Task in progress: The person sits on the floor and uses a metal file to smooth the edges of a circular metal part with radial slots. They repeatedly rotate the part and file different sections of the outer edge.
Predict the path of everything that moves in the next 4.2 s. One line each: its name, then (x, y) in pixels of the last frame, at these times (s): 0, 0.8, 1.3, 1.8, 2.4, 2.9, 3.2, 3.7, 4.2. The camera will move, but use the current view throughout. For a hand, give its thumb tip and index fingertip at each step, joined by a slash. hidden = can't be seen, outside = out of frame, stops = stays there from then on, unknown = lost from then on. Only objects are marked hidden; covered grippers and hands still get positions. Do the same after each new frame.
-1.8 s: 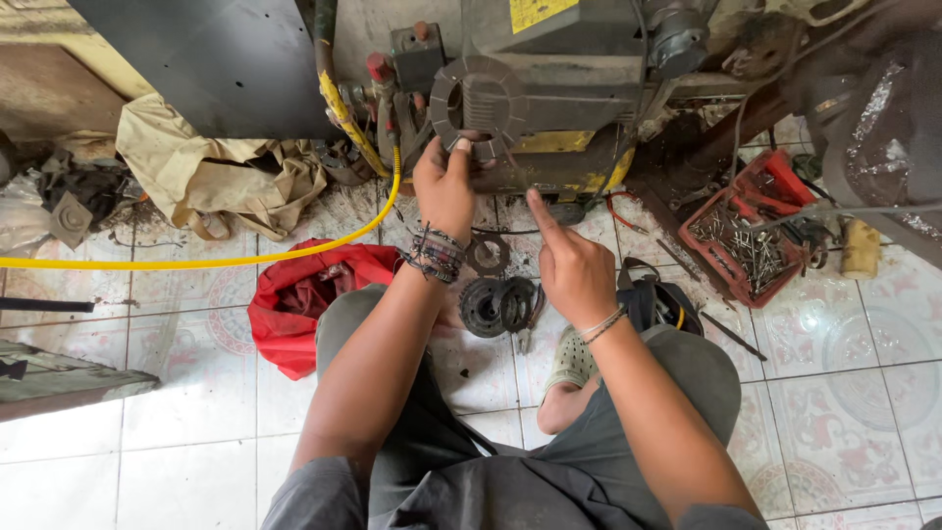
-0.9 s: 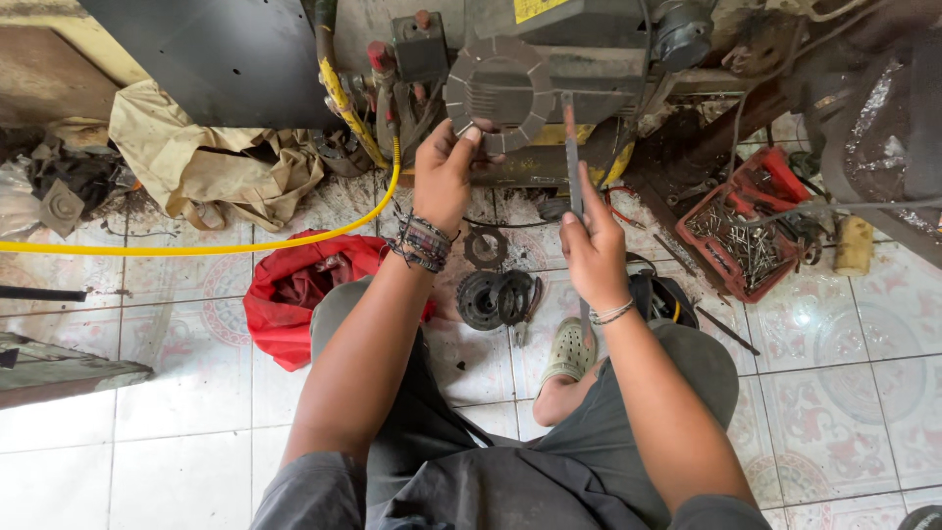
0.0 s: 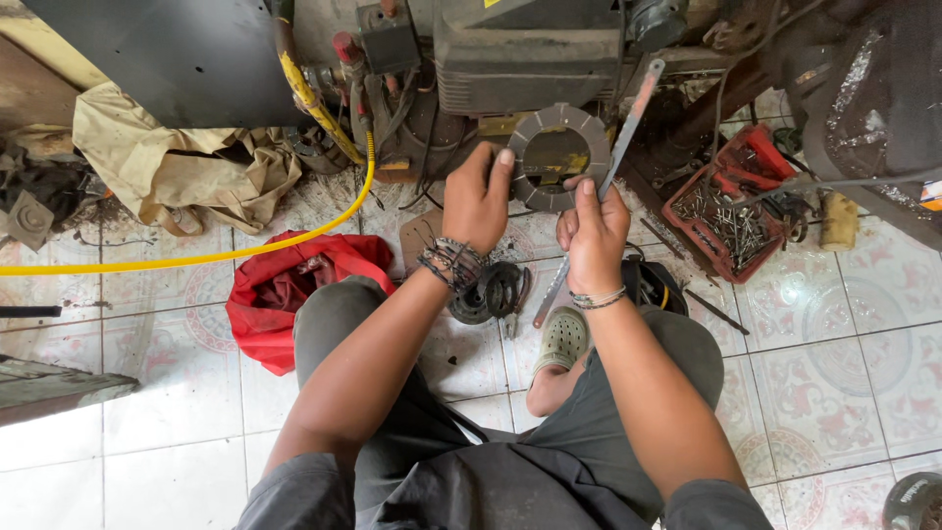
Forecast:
slotted metal ring disc: (558, 158) (583, 166) (661, 129) (640, 135) (682, 144) (670, 148) (663, 152) (652, 152) (637, 155)
thin metal hacksaw blade: (601, 193) (629, 180) (639, 210) (614, 236) (518, 184) (502, 180) stops
left hand: (502, 151)/(509, 168) (582, 245)/(569, 225) (544, 242)/(550, 242) (583, 257)/(593, 266) (514, 188)/(493, 211) (506, 185)/(481, 203) stops
right hand: (590, 183)/(568, 186) (635, 181)/(601, 195) (667, 157)/(651, 161) (655, 174)/(636, 177) (733, 176)/(693, 184) (722, 178)/(681, 190) (715, 177)/(674, 191) (706, 177)/(665, 190) (691, 175)/(652, 192)

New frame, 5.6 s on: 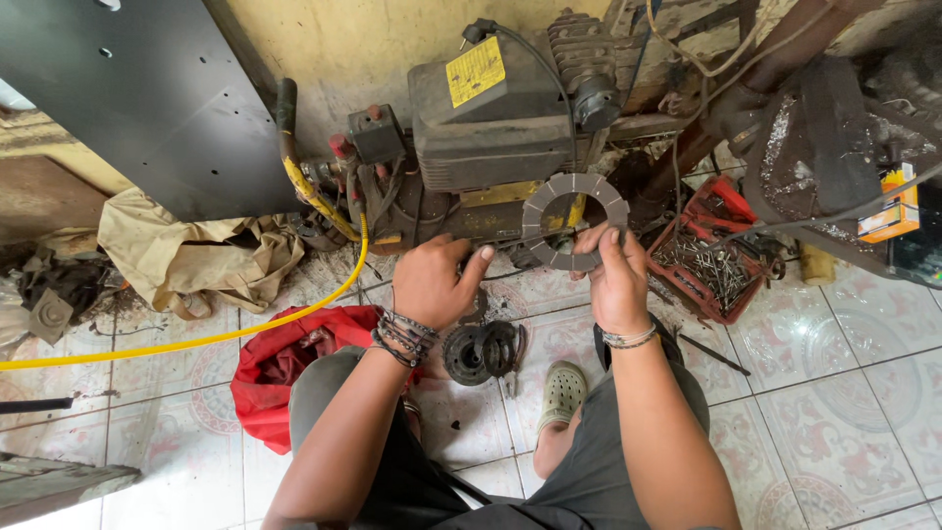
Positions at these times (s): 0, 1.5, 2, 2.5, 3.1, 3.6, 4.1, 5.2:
slotted metal ring disc: (575, 222) (603, 196) (604, 198) (594, 204) (590, 205) (623, 196) stops
thin metal hacksaw blade: (478, 249) (501, 264) (484, 251) (480, 253) (484, 252) (487, 262) stops
left hand: (489, 251)/(464, 272) (502, 261)/(492, 291) (486, 252)/(472, 275) (486, 256)/(468, 273) (491, 256)/(471, 277) (497, 265)/(475, 284) (494, 264)/(478, 284) (501, 265)/(484, 288)
right hand: (620, 229)/(596, 251) (619, 226)/(599, 227) (630, 228)/(605, 235) (622, 231)/(597, 239) (620, 231)/(594, 240) (649, 227)/(623, 233) stops

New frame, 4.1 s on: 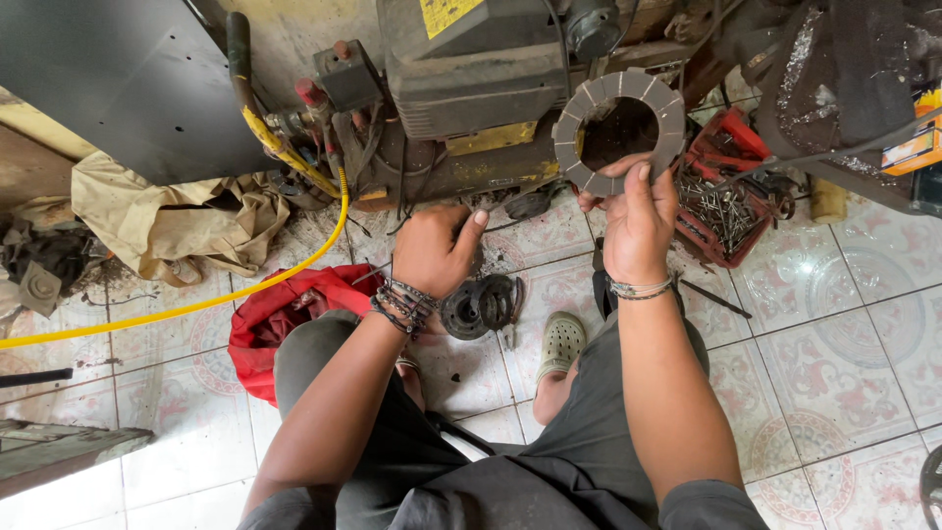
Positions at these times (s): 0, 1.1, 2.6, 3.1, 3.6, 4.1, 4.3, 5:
slotted metal ring disc: (620, 134) (621, 133) (598, 142) (592, 144) (587, 145) (577, 147) (598, 142) (619, 137)
thin metal hacksaw blade: (474, 216) (481, 219) (487, 213) (490, 203) (498, 200) (498, 199) (491, 204) (482, 213)
left hand: (482, 216)/(467, 238) (489, 216)/(473, 242) (497, 207)/(485, 225) (497, 204)/(481, 222) (504, 202)/(485, 221) (503, 200)/(486, 221) (497, 206)/(480, 225) (485, 209)/(471, 224)
right hand: (649, 166)/(618, 174) (647, 169)/(620, 175) (623, 176)/(595, 184) (612, 180)/(587, 185) (610, 179)/(586, 184) (600, 181)/(575, 186) (621, 177)/(594, 179) (639, 172)/(620, 178)

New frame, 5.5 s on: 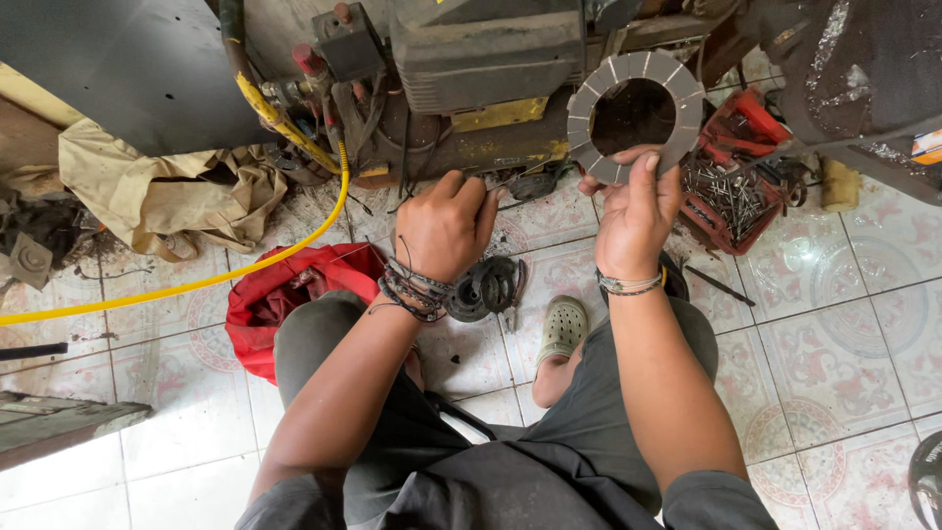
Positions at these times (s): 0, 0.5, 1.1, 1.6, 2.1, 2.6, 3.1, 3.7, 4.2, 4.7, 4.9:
slotted metal ring disc: (634, 118) (639, 117) (568, 139) (528, 164) (542, 208) (535, 211) (531, 206) (486, 177) (509, 225) (499, 158) (498, 113)
thin metal hacksaw blade: (490, 191) (491, 191) (456, 161) (458, 162) (500, 195) (492, 186) (534, 199) (654, 162) (649, 217) (600, 184) (571, 191)
left hand: (496, 189)/(478, 204) (494, 190)/(479, 205) (455, 163)/(460, 199) (489, 165)/(490, 180) (513, 207)/(512, 205) (506, 205)/(507, 217) (514, 214)/(512, 214) (473, 181)/(466, 183) (495, 226)/(486, 226) (481, 185)/(482, 180) (484, 152)/(481, 151)
right hand: (655, 157)/(631, 163) (659, 158)/(637, 160) (604, 166)/(572, 178) (565, 179)/(541, 195) (528, 189)/(567, 133) (571, 169)/(595, 139) (527, 193)/(516, 196) (754, 153)/(716, 141) (701, 193)/(664, 190) (599, 173)/(580, 175) (564, 158)/(549, 168)

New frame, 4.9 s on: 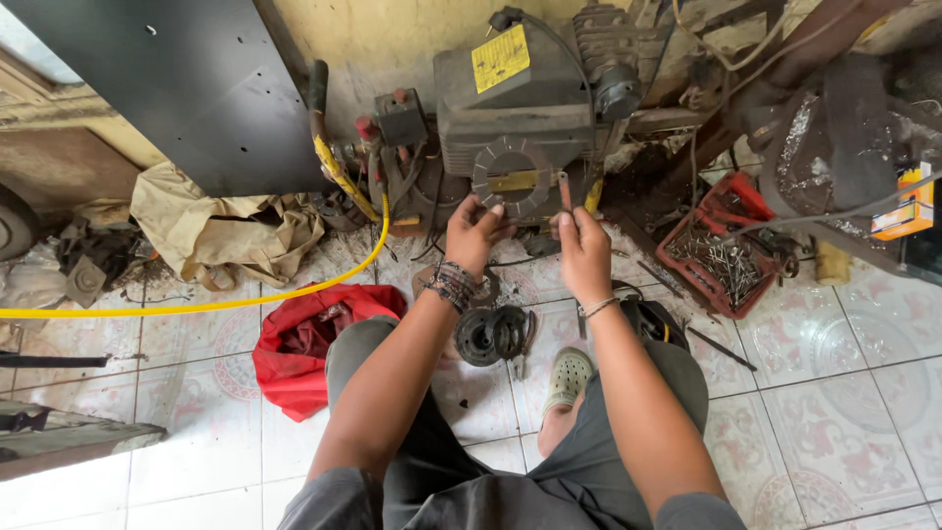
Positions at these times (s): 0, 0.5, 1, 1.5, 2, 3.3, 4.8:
slotted metal ring disc: (512, 177) (530, 176) (515, 168) (521, 172) (525, 172) (490, 158) (491, 158)
thin metal hacksaw blade: (573, 243) (568, 230) (560, 232) (561, 234) (559, 232) (554, 239) (544, 236)
left hand: (498, 207)/(496, 207) (534, 209)/(531, 195) (520, 201)/(517, 191) (522, 208)/(526, 197) (524, 207)/(524, 197) (491, 192)/(489, 184) (491, 193)/(491, 185)
right hand: (567, 215)/(554, 223) (564, 204)/(557, 213) (560, 221)/(541, 228) (564, 215)/(551, 248) (560, 218)/(546, 247) (560, 233)/(550, 201) (543, 228)/(527, 194)

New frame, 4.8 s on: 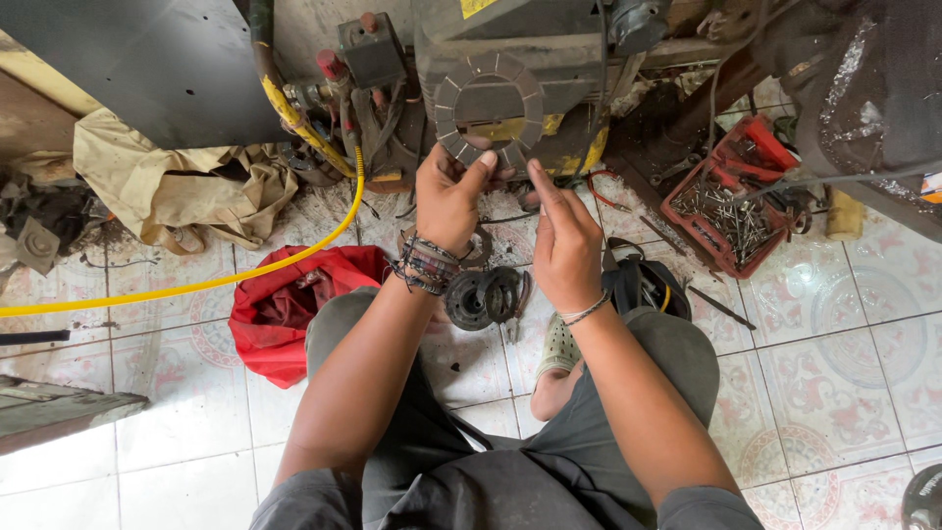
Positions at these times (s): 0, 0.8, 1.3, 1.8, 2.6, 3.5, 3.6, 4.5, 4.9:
right hand: (548, 200)/(531, 160) (542, 222)/(520, 176) stops

